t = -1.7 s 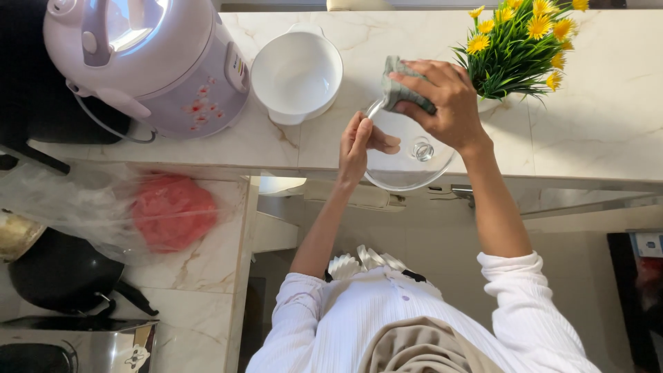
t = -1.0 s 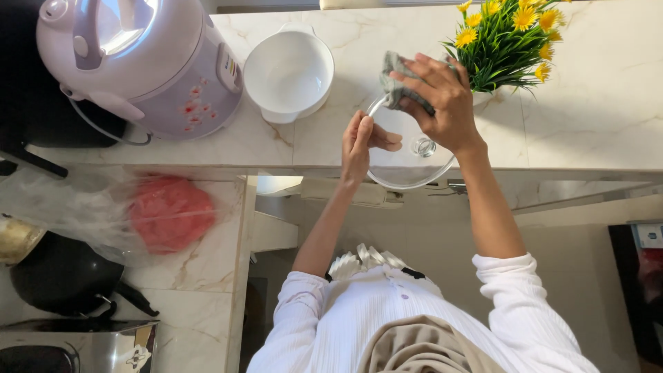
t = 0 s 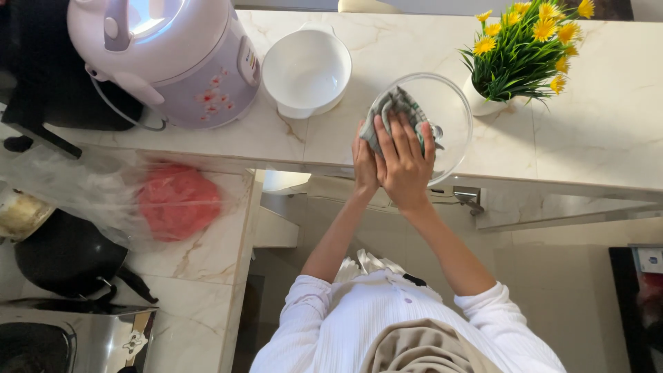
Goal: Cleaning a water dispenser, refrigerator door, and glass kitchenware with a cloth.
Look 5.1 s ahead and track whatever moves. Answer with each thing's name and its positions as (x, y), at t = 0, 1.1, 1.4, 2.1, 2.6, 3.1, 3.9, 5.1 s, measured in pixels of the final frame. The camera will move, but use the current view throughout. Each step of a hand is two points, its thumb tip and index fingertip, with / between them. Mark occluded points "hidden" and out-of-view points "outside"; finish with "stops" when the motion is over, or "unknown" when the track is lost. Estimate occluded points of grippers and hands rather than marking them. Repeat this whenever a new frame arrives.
round glass lid: (420, 130) (421, 114) (401, 136) (393, 136) (393, 136) (389, 133) (406, 111) (407, 119)
grey-green striped cloth: (396, 116) (444, 135) (387, 161) (375, 153) (380, 166) (385, 163) (410, 148) (405, 140)
left hand: (361, 131)/(370, 120) (389, 126)/(391, 115) (384, 188)/(383, 128) (376, 123)/(385, 126) (380, 123)/(386, 128) (375, 124)/(384, 129) (382, 112)/(387, 122) (369, 118)/(381, 130)
right hand: (378, 143)/(381, 117) (424, 148)/(454, 121) (383, 187)/(390, 143) (378, 178)/(372, 146) (377, 183)/(378, 151) (381, 179)/(385, 148) (392, 157)/(413, 121) (398, 161)/(394, 133)

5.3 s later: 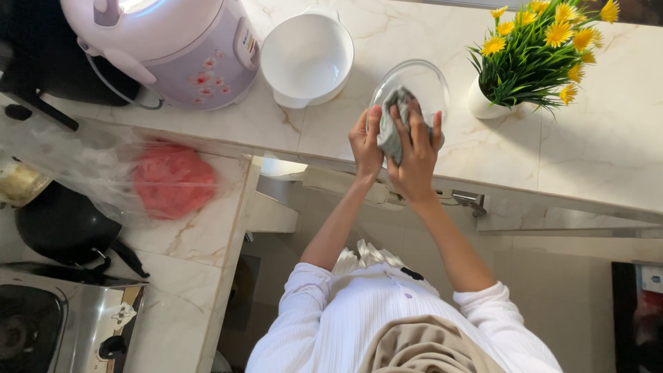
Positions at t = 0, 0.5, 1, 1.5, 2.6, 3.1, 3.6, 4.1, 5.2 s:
round glass lid: (410, 108) (406, 141) (395, 127) (399, 117) (403, 108) stops
white two-handled bowl: (307, 59) (307, 59) (307, 59) (307, 59) (312, 61) (311, 60) (333, 83) (342, 131) (299, 164)
grey-green striped cloth: (398, 122) (430, 98) (410, 162) (416, 117) (406, 104) (405, 102) (373, 85) (347, 151) (320, 212)
left hand: (372, 111)/(384, 123) (363, 117)/(371, 135) (343, 126)/(357, 143) (358, 119)/(377, 130) (333, 98)/(336, 95) (336, 97)/(335, 100) (342, 109)/(333, 106) (332, 169)/(329, 158) (251, 196)/(263, 177)
right hand: (390, 147)/(398, 113) (423, 116)/(422, 84) (389, 175)/(405, 148) (402, 123)/(406, 99) (405, 109)/(398, 91) (403, 107)/(398, 89) (349, 105)/(364, 63) (324, 177)/(317, 144) (305, 233)/(314, 188)

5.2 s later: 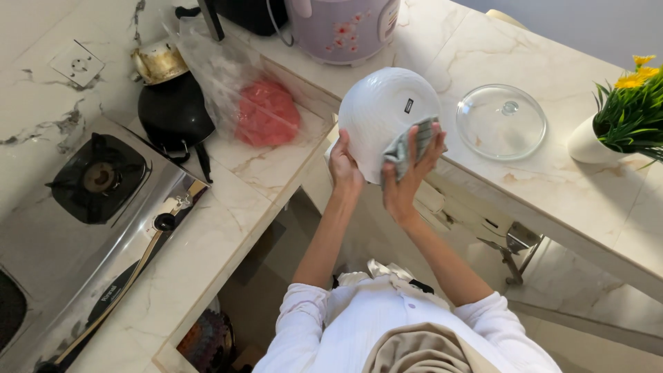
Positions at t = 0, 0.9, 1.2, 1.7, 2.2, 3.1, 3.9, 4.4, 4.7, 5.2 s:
white two-handled bowl: (390, 122) (377, 134) (378, 150) (374, 153) (373, 141) (404, 160) (421, 150) (422, 142) (432, 165) (416, 132)
grey-green striped cloth: (411, 147) (401, 122) (374, 130) (383, 127) (407, 189) (448, 159) (436, 142) (481, 106) (433, 110) (411, 168)
left hand: (340, 130)/(354, 121) (325, 140)/(344, 130) (335, 150)/(348, 141) (326, 150)/(344, 148) (317, 142)/(336, 136) (367, 184)/(364, 147) (385, 179)/(383, 154) (385, 171)/(387, 147) (384, 178)/(392, 148) (377, 162)/(376, 141)
right hand: (391, 160)/(415, 125) (378, 127)/(387, 96) (342, 146)/(343, 121) (359, 123)/(364, 101) (428, 158)/(402, 138) (430, 173)/(418, 153) (427, 155)/(421, 136) (442, 126)/(433, 120) (418, 142)/(410, 140) (412, 182)/(395, 163)

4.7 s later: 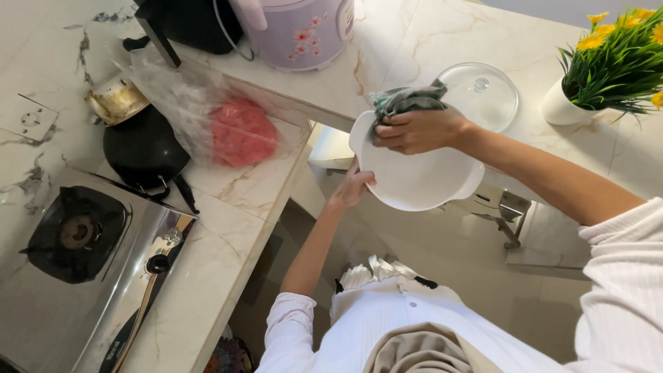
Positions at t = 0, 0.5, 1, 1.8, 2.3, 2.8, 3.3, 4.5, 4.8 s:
white two-handled bowl: (416, 157) (393, 126) (400, 126) (380, 120) (392, 111) (410, 106) (432, 103) (418, 48) (402, 44)
grey-green striped cloth: (407, 105) (397, 165) (368, 138) (411, 97) (400, 163) (378, 138) (404, 86) (405, 93) (393, 82)
left hand: (371, 179)/(373, 147) (361, 163)/(355, 142) (363, 157)/(359, 141) (353, 153)/(344, 130) (349, 133)/(347, 116) (354, 134)/(367, 119) (381, 127)/(374, 113) (376, 67)/(361, 68) (366, 60)/(355, 73)
right hand: (399, 139)/(391, 138) (400, 179)/(380, 163) (370, 136)/(361, 112) (391, 118)/(370, 100) (410, 167)/(383, 140) (387, 149)/(371, 125) (411, 105)/(401, 76) (407, 104)/(396, 84) (404, 96)/(384, 73)

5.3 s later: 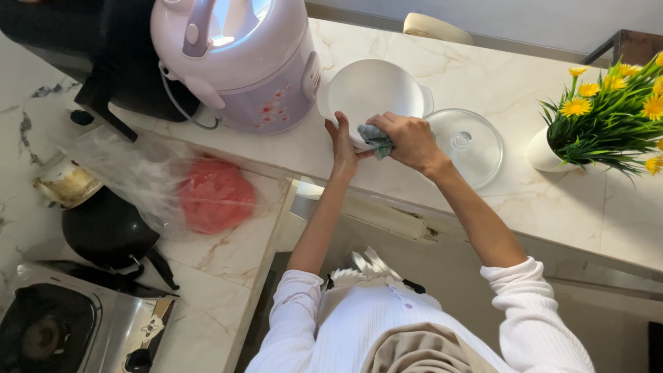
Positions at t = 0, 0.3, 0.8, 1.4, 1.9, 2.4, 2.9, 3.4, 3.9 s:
round glass lid: (462, 148) (453, 150) (453, 150) (441, 124) (382, 90) (385, 93) (379, 97) (375, 87) (375, 87)
grey-green striped cloth: (376, 140) (452, 126) (453, 136) (437, 104) (365, 69) (368, 74) (364, 74) (317, 150) (412, 206)
left hand: (337, 112)/(332, 113) (338, 107)/(328, 110) (332, 109)/(330, 114) (333, 104)/(334, 106) (328, 97)/(338, 100) (329, 99)/(337, 101) (335, 107)/(333, 106) (277, 173)/(276, 170) (357, 204)/(351, 196)
right hand: (383, 142)/(373, 124) (439, 140)/(453, 116) (453, 148)/(459, 121) (431, 116)/(438, 89) (372, 85)/(367, 54) (373, 89)/(368, 60) (364, 88)/(364, 59) (297, 176)/(291, 136) (399, 221)/(380, 199)

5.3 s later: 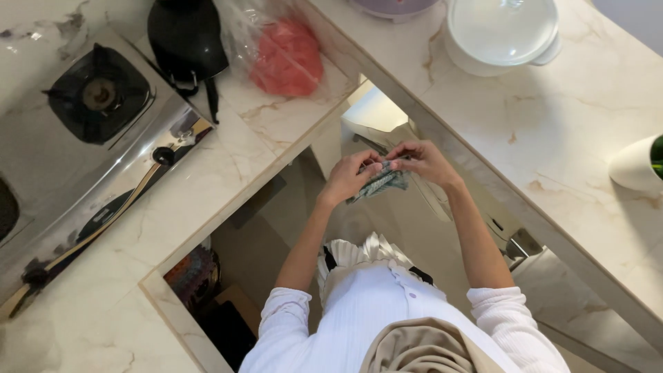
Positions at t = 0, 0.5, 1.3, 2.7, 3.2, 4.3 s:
grey-green striped cloth: (381, 180) (290, 140) (254, 126) hidden hidden hidden
left hand: (383, 168)/(378, 162) (292, 155)/(281, 139) (260, 147)/(247, 123) outside outside outside
right hand: (393, 166)/(388, 159) (301, 135)/(302, 128) (257, 141)/(250, 120) outside outside outside

